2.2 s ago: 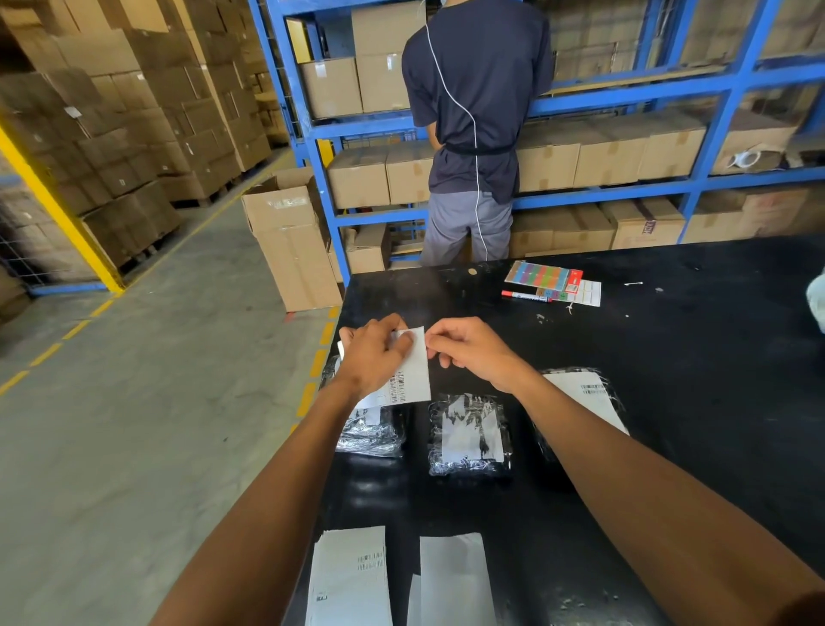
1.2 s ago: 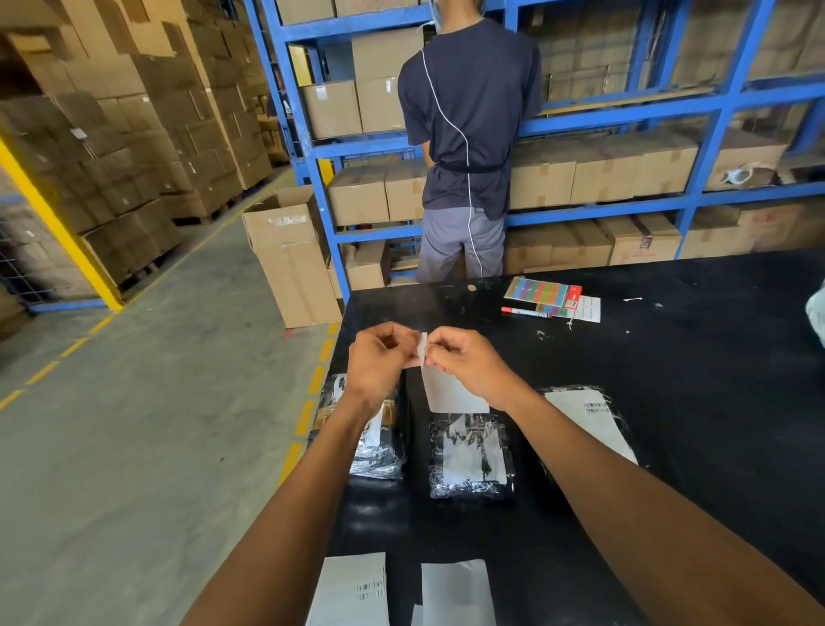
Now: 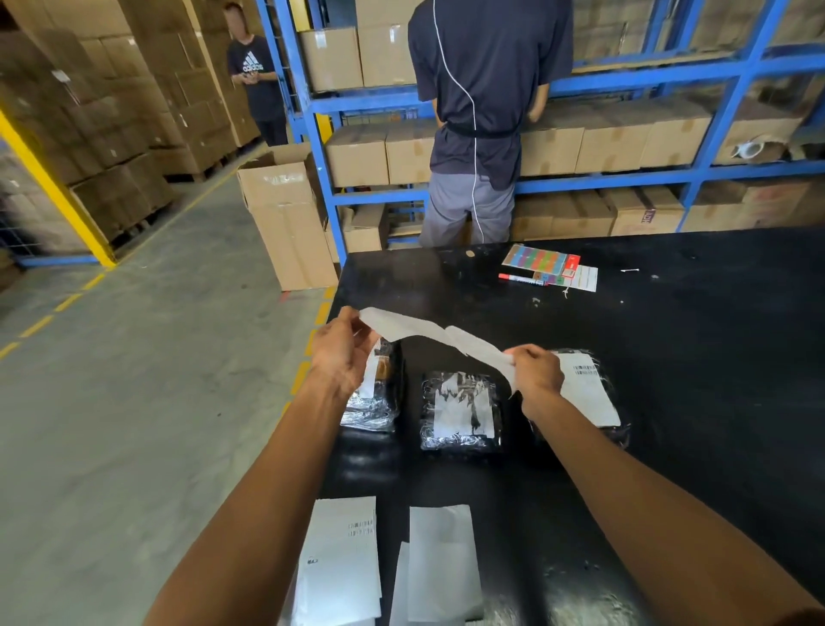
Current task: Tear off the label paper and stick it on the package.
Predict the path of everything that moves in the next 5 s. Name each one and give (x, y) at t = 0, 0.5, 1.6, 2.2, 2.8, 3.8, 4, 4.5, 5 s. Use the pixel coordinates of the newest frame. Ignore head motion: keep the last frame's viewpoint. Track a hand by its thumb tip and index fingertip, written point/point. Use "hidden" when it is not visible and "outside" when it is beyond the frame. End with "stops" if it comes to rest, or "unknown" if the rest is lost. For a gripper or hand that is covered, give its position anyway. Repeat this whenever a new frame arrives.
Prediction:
white shipping label: (402, 325) (393, 366) (462, 378) (459, 394) (461, 395) (463, 394) (463, 393) (462, 403) (459, 407)
translucent label backing paper: (482, 351) (426, 540) (442, 530) stops
left hand: (363, 313)/(365, 313) (349, 354)/(353, 351) (433, 392)/(435, 390) (432, 412)/(437, 410) (447, 420)/(437, 407) (468, 422)/(462, 391) (462, 402)/(457, 376) (451, 380)/(447, 362) (432, 409)/(418, 392)
right hand: (519, 354)/(502, 351) (454, 509)/(438, 508) (480, 392)/(478, 388) (478, 414)/(476, 407) (475, 416)/(481, 404) (485, 390)/(487, 375) (487, 392)/(477, 377) (470, 382)/(475, 369) (473, 393)/(494, 417)

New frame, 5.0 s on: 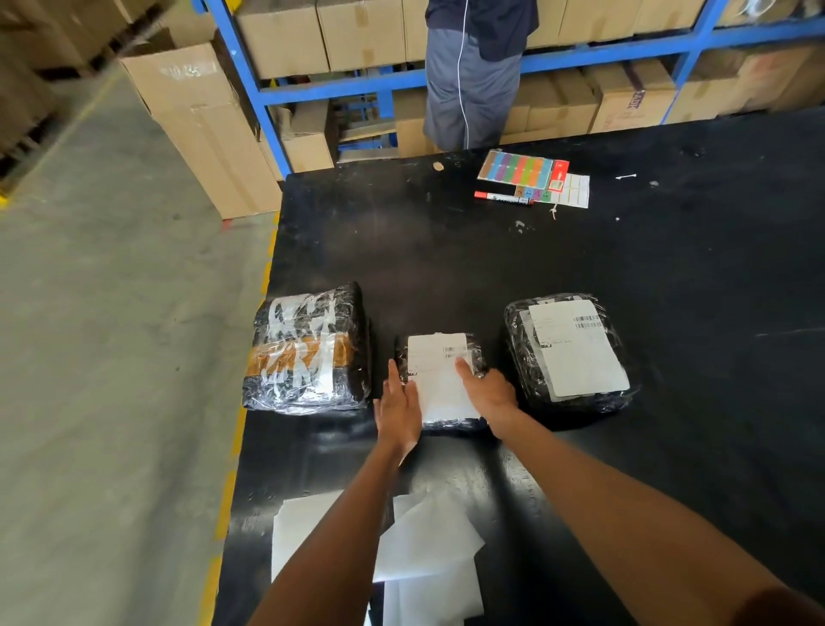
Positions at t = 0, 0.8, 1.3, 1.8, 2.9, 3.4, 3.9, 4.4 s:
white shipping label: (441, 376) (557, 329) (580, 336) (593, 335) stops
small black plastic-wrapped package: (442, 383) (548, 331) (569, 339) (585, 337) stops
white shipping label: hidden hidden hidden (321, 565) (340, 528) (364, 405) (370, 339) (368, 337)
left hand: (409, 382)/(390, 360) (433, 441)/(410, 400) (434, 446)/(412, 402) (405, 450)/(409, 426) (291, 545)/(282, 511) (356, 393)/(352, 380) (369, 299)/(358, 296) (362, 279)/(349, 284)
right hand: (457, 359)/(480, 378) (579, 298)/(583, 313) (602, 308)/(599, 327) (489, 352)/(484, 338) (355, 492)/(366, 493) (387, 351)/(378, 349) (413, 281)/(403, 275) (412, 289)/(412, 286)

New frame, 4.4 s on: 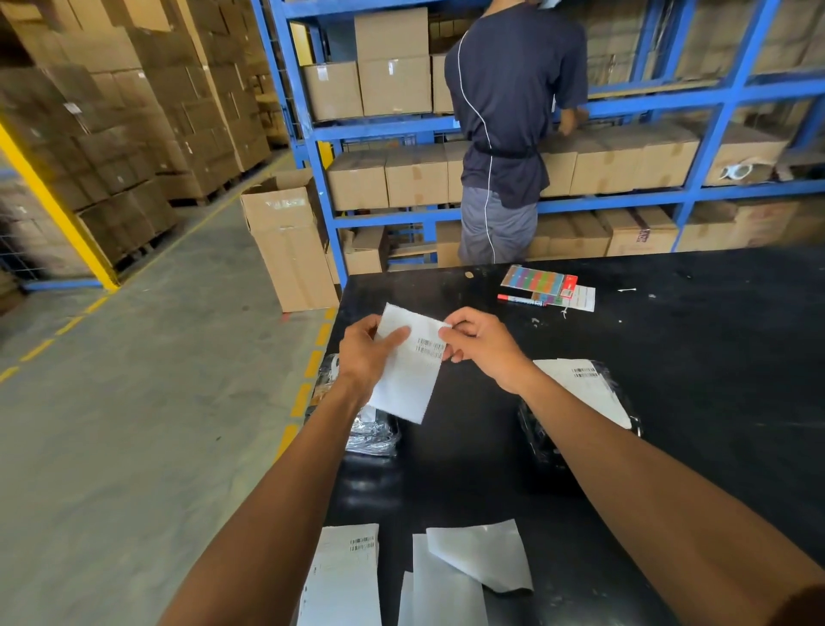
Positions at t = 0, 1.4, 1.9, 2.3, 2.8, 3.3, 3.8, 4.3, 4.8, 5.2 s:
white shipping label: (409, 363) (394, 380) (412, 373) (443, 384) (434, 336) (441, 318) (438, 321) (400, 333) (331, 349) (371, 379)
translucent label backing paper: hidden hidden hidden hidden hidden hidden hidden (447, 334) (476, 452) (421, 583)
left hand: (408, 325)/(398, 330) (408, 332)/(405, 347) (421, 322)/(412, 323) (426, 318)/(418, 328) (407, 322)/(413, 320) (408, 319)/(415, 317) (407, 320)/(413, 316) (373, 330)/(378, 326) (315, 348)/(315, 349) (336, 379)/(338, 369)
right hand: (441, 334)/(441, 333) (428, 345)/(421, 352) (429, 332)/(419, 340) (422, 327)/(417, 338) (434, 325)/(429, 331) (421, 321)/(420, 323) (417, 325)/(417, 330) (473, 328)/(468, 319) (481, 430)/(467, 436) (439, 506)/(414, 501)

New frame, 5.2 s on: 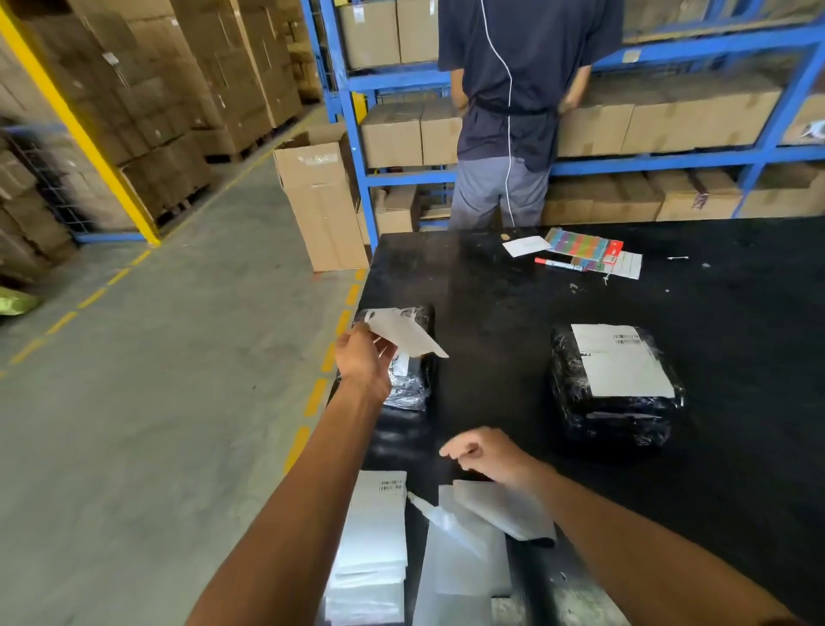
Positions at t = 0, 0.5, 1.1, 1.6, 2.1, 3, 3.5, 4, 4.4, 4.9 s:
white shipping label: (406, 333) (402, 340) (325, 291) (316, 296) (319, 297) (335, 288) (339, 297) (371, 301) (436, 350) (607, 485)
black wrapped package with orange tape: (400, 359) (400, 359) (400, 359) (400, 359) (400, 359) (400, 359) (386, 346) (410, 343) (457, 387) (604, 511)
left hand: (372, 332)/(373, 322) (365, 316)/(379, 322) (352, 328)/(351, 321) (359, 342)/(359, 336) (363, 347)/(357, 335) (379, 318)/(380, 300) (369, 329)/(353, 314) (397, 331)/(387, 309) (415, 370)/(415, 347) (418, 379)/(413, 351)
right hand: (467, 460)/(442, 453) (443, 340)/(439, 337) (396, 329)/(400, 316) (401, 341)/(404, 333) (399, 335)/(409, 325) (397, 323)/(396, 308) (407, 334)/(436, 331) (449, 332)/(446, 349) (499, 372)/(490, 394) (654, 496)/(652, 505)

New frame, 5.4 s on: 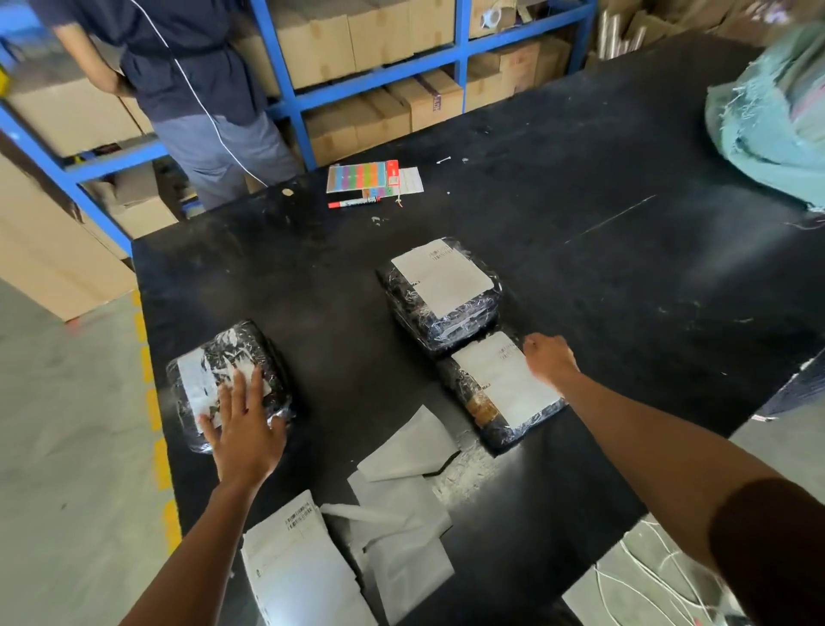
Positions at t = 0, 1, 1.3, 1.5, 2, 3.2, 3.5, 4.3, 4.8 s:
white shipping label: (507, 378) (489, 374) stops
black wrapped package with orange tape: (503, 390) (495, 373) stops
white shipping label: (300, 565) (308, 542) (309, 491) (288, 443) (219, 366) (179, 396) (178, 399) (175, 400) (209, 379)
left hand: (281, 413)/(254, 372) (251, 551)/(254, 508) (257, 554)/(258, 511) (233, 492)/(245, 478) (185, 354)/(200, 349) (161, 346)/(173, 360) (167, 344)/(177, 362) (160, 343)/(173, 361) (172, 328)/(170, 342)
right hand: (531, 342)/(526, 343) (303, 524)/(318, 509) (305, 471)/(317, 464) (290, 425)/(285, 408) (220, 315)/(213, 309) (198, 344)/(190, 353) (194, 351)/(190, 359) (189, 351)/(185, 362) (184, 337)/(177, 348)

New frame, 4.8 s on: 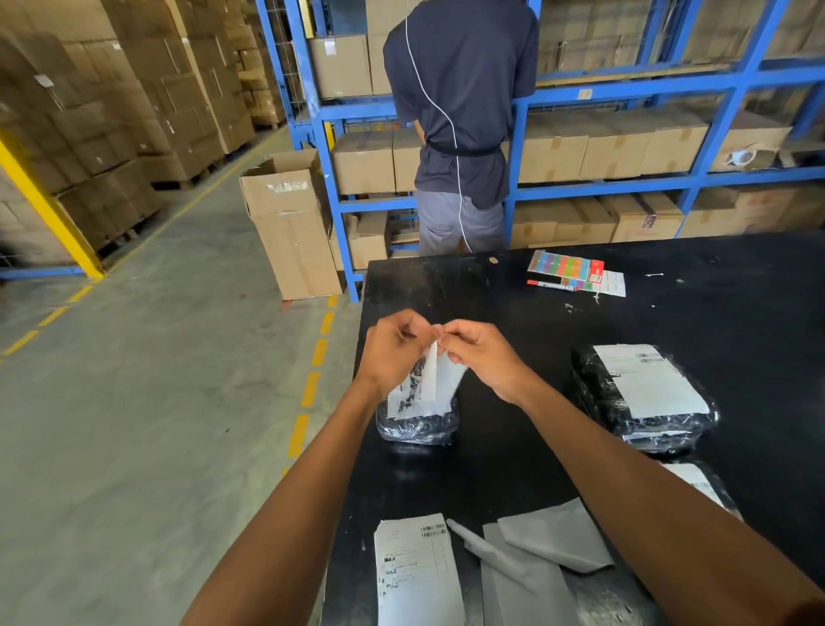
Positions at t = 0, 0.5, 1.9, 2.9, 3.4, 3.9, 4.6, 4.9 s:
white shipping label: (441, 377) (448, 307) (403, 349) (426, 361) (414, 375) stops
translucent label backing paper: hidden (455, 311) (518, 516) (503, 552) stops
left hand: (440, 330)/(433, 339) (401, 321)/(405, 322) (372, 356)/(375, 354) (397, 369)/(397, 371) (388, 381)/(388, 378) (389, 386)/(388, 382) (399, 395)/(387, 378) (420, 395)/(420, 382)
right hand: (439, 339)/(432, 345) (463, 340)/(454, 348) (544, 491)/(522, 498) (432, 363)/(431, 353) (425, 384)/(423, 371) (426, 382)/(422, 371) (428, 365)/(432, 359) (433, 367)/(440, 350)

